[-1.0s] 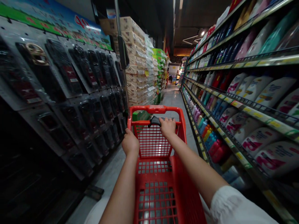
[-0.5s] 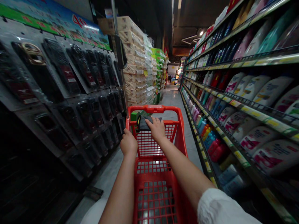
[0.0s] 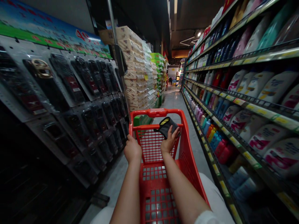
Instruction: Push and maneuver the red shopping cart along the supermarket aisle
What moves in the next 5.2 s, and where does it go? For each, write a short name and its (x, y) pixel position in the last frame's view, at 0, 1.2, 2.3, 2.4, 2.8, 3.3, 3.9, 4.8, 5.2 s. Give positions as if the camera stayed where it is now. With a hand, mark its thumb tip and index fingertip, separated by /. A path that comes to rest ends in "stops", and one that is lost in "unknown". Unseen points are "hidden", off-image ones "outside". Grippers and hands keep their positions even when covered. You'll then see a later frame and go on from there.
dark gray and yellow cloth: (166, 127) (144, 136) (162, 138) (165, 136) (171, 151) (160, 140) (148, 158) (153, 161) (161, 144)
right hand: (168, 141)/(172, 126) (144, 145)/(141, 135) (167, 144)/(161, 135) (170, 146)/(168, 133) (169, 159)/(172, 151) (159, 153)/(159, 139) (153, 162)/(147, 156) (154, 168)/(150, 170) (168, 149)/(161, 142)

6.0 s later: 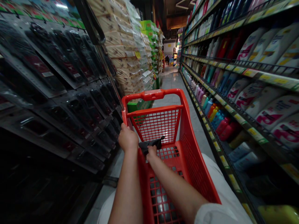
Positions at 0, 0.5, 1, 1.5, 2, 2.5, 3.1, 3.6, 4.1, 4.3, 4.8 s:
red plastic shopping cart: (163, 153) (162, 154) (162, 155) (162, 154) (163, 155) (164, 155) (163, 158) stops
dark gray and yellow cloth: (151, 146) (173, 136) (160, 125) (145, 131) (145, 150) (140, 144) (133, 134) (134, 149) (134, 153) (135, 159) (132, 155)
left hand: (128, 128)/(127, 127) (129, 128)/(128, 126) (128, 129)/(126, 126) (128, 129)/(126, 126) (127, 129)/(126, 125) (126, 129)/(125, 125) (124, 127)/(126, 122) (125, 127)/(126, 121) (125, 127)/(123, 121) (118, 130)/(124, 123) (111, 134)/(122, 126)
right hand: (148, 146)/(148, 140) (172, 133)/(171, 133) (161, 136)/(159, 131) (150, 137)/(143, 132) (150, 153)/(147, 152) unknown

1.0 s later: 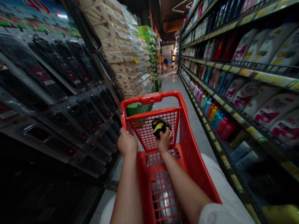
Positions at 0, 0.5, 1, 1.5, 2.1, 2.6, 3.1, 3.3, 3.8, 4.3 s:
dark gray and yellow cloth: (160, 128) (145, 133) (145, 153) (140, 146) (133, 137) (133, 152) (134, 156) (135, 162) (132, 158) (131, 162)
left hand: (127, 133)/(125, 130) (127, 133)/(126, 130) (126, 133)/(125, 129) (126, 132)/(125, 128) (123, 131)/(125, 125) (124, 130)/(125, 124) (125, 131)/(123, 125) (117, 133)/(123, 127) (111, 138)/(122, 129) (108, 139)/(123, 128)
right hand: (161, 138)/(158, 133) (150, 139)/(143, 134) (150, 155)/(147, 154) unknown

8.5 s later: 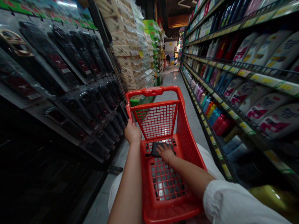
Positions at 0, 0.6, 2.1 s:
dark gray and yellow cloth: (160, 149) (152, 148) (173, 151)
right hand: (163, 156)/(158, 150) (150, 153)/(147, 149) (164, 159)/(168, 152)

